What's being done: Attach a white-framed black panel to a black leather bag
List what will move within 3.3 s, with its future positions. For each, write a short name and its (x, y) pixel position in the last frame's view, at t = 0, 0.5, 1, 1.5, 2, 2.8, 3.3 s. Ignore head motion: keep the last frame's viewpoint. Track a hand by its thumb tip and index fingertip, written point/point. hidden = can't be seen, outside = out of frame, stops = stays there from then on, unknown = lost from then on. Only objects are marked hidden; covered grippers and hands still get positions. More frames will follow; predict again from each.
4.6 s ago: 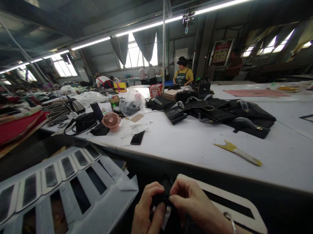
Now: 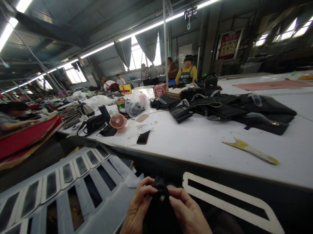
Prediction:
black leather bag with metal feet: (159, 208) (163, 206) (168, 204) (170, 203) (170, 204) (172, 203) (169, 199)
left hand: (148, 194)/(155, 194) (152, 195)/(158, 203) (156, 196)/(164, 205) (159, 196)/(167, 203) (157, 194)/(163, 199) (161, 195)/(166, 200) (157, 191)/(162, 189)
right hand: (168, 195)/(165, 194) (170, 196)/(171, 196) (174, 198)/(177, 199) (176, 196)/(178, 198) (178, 198)/(177, 197) (177, 199)/(178, 199) (173, 194)/(174, 195)

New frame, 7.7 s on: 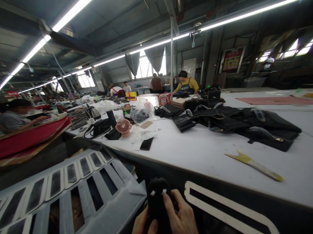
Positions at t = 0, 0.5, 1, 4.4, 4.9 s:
black leather bag with metal feet: (158, 203) (153, 207) (152, 209) hidden hidden

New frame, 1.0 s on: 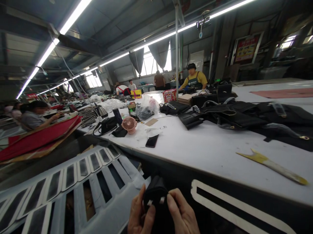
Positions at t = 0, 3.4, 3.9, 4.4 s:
black leather bag with metal feet: (157, 205) hidden hidden (204, 95)

